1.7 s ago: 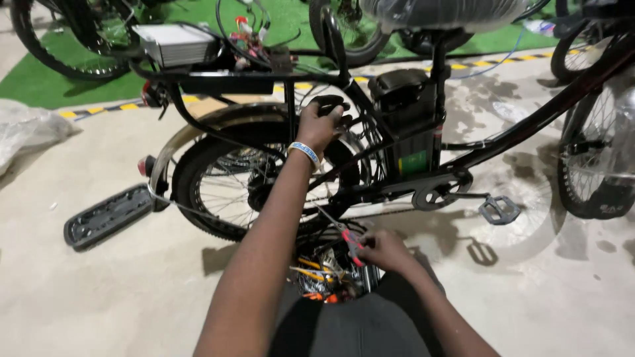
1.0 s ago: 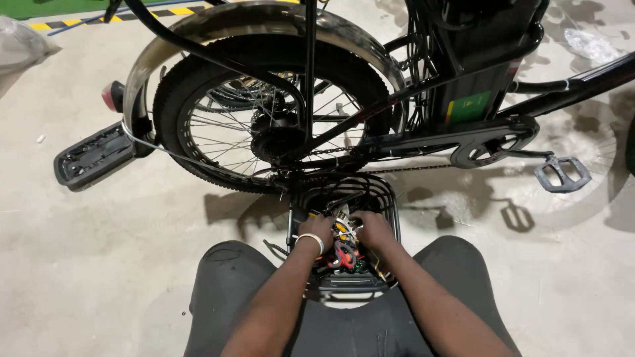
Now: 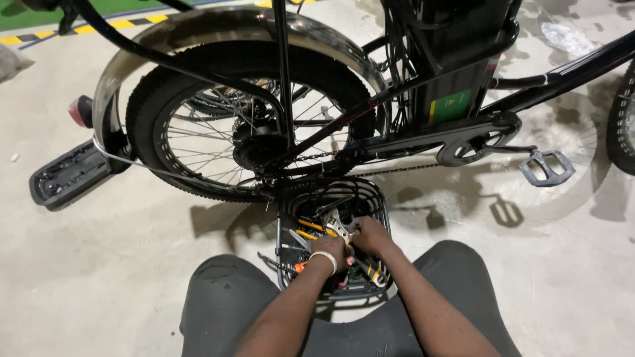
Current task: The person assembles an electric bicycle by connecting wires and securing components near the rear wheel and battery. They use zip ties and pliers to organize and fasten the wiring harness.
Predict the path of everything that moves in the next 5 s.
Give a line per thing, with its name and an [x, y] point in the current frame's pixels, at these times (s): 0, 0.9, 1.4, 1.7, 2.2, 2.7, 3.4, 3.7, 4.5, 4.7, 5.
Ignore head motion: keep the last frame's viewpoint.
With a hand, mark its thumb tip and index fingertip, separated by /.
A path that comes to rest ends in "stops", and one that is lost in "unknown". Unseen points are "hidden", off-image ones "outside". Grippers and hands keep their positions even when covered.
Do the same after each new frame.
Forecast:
adjustable wrench with black and yellow handle: [356, 252] [362, 238] stops
white zip tie: hidden [344, 121] outside outside outside outside outside outside outside outside outside
left hand: [346, 257]/[339, 250] [317, 120]/[312, 117] outside outside outside outside outside outside outside outside outside
right hand: [355, 233]/[351, 233] [359, 130]/[356, 138] outside outside outside outside outside outside outside outside outside

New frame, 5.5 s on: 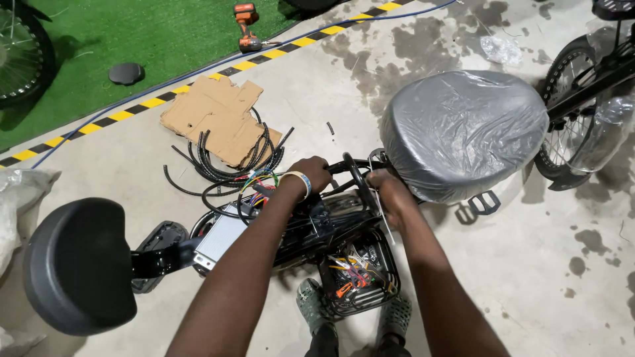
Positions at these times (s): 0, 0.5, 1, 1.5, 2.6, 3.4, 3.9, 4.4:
white zip tie: [378, 196] [372, 189] [381, 177] [381, 209] hidden [359, 150] stops
left hand: [325, 180]/[327, 181] [320, 183]/[321, 176] [320, 173]/[324, 172] [339, 172]/[332, 165] [347, 149]/[346, 158] [348, 143]/[352, 144] [345, 147]/[351, 146] [344, 147]/[351, 144]
right hand: [374, 182]/[368, 178] [362, 162]/[362, 162] [377, 174]/[377, 176] [354, 191]/[352, 194] [350, 178]/[348, 174] [365, 154]/[362, 145] [363, 145]/[359, 144] [362, 148]/[361, 149]

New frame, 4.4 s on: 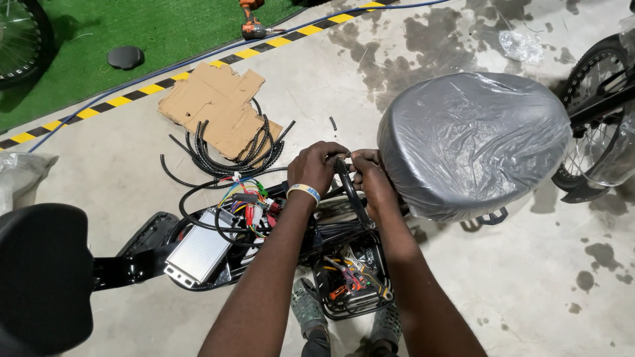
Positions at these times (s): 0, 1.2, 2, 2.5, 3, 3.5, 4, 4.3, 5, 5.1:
white zip tie: [348, 162] [347, 165] [344, 161] [346, 159] [345, 163] [348, 168] [343, 176] stops
left hand: [336, 156]/[344, 153] [333, 160]/[344, 154] [335, 158]/[341, 155] [336, 155]/[341, 150] [336, 152]/[342, 151] [333, 155]/[334, 169] [332, 162]/[327, 183] [335, 161]/[329, 182] [339, 161]/[331, 172] [340, 162]/[334, 172]
right hand: [357, 156]/[356, 157] [352, 157]/[349, 159] [346, 155]/[349, 149] [348, 151]/[347, 146] [358, 150]/[356, 149] [389, 160]/[381, 162] [354, 181]/[353, 188] [349, 181]/[348, 183] [356, 187]/[355, 186] [358, 186]/[355, 186]

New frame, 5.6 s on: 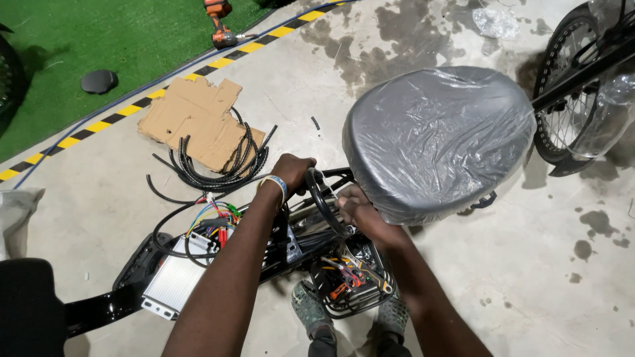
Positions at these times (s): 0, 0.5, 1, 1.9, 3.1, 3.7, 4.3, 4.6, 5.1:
adjustable wrench with black and yellow handle: [372, 274] [372, 274] [372, 274] [372, 274] [372, 274] [372, 274] [334, 264] [332, 264] [335, 274]
left hand: [314, 166]/[313, 178] [311, 164]/[309, 170] [313, 165]/[308, 171] [323, 258]/[326, 250] [339, 297]/[336, 289] [336, 301]/[334, 294] [341, 301]/[338, 294] [343, 300]/[341, 295] [323, 261]/[325, 258]
right hand: [340, 199]/[337, 197] [344, 171]/[339, 175] [347, 169]/[347, 182] [371, 243]/[366, 238] [350, 261]/[350, 260] [348, 262]/[346, 253] [330, 262]/[338, 258] [330, 268]/[335, 255] [342, 261]/[339, 257]

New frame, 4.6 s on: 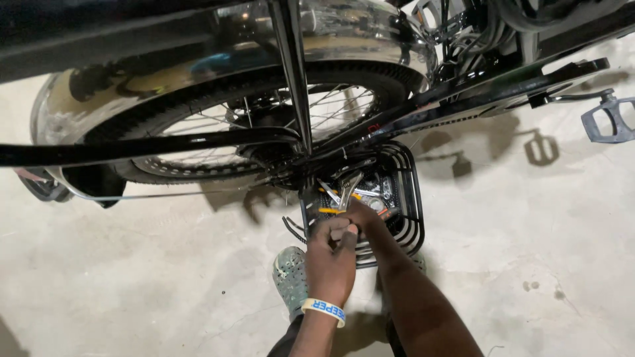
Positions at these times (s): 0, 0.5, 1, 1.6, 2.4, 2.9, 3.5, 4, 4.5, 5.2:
adjustable wrench with black and yellow handle: [345, 199] [345, 213] [345, 213] [345, 213] [345, 213] hidden hidden hidden hidden hidden
white zip tie: hidden hidden hidden [362, 226] outside outside outside hidden hidden hidden
left hand: [353, 231]/[351, 225] [332, 203]/[334, 202] [340, 207]/[342, 212] [346, 250]/[362, 249] unknown
right hand: [338, 217]/[348, 206] [359, 204]/[356, 201] [358, 218]/[352, 209] [387, 236]/[365, 221] unknown

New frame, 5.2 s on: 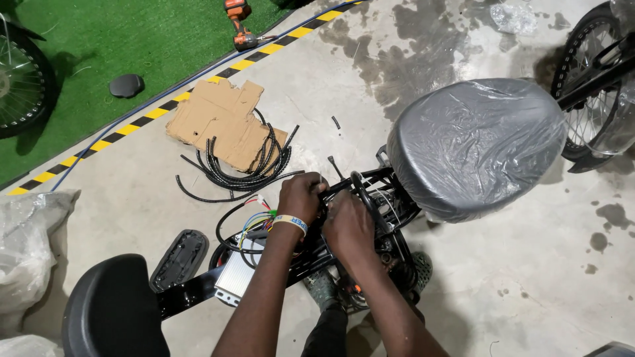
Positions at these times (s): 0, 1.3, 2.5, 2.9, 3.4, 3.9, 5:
white zip tie: hidden [324, 208] [312, 205] [309, 206] [314, 205] [320, 214] [320, 206]
left hand: [322, 185]/[326, 189] [316, 206]/[318, 208] [310, 207]/[313, 210] [311, 211]/[314, 212] [316, 212]/[316, 210] [318, 211]/[317, 212] [315, 220]/[319, 202]
right hand: [334, 208]/[333, 210] [336, 215]/[333, 206] [318, 213]/[318, 206] [315, 216]/[321, 211] [325, 217]/[342, 210] [327, 229]/[340, 221] [335, 226]/[327, 225]

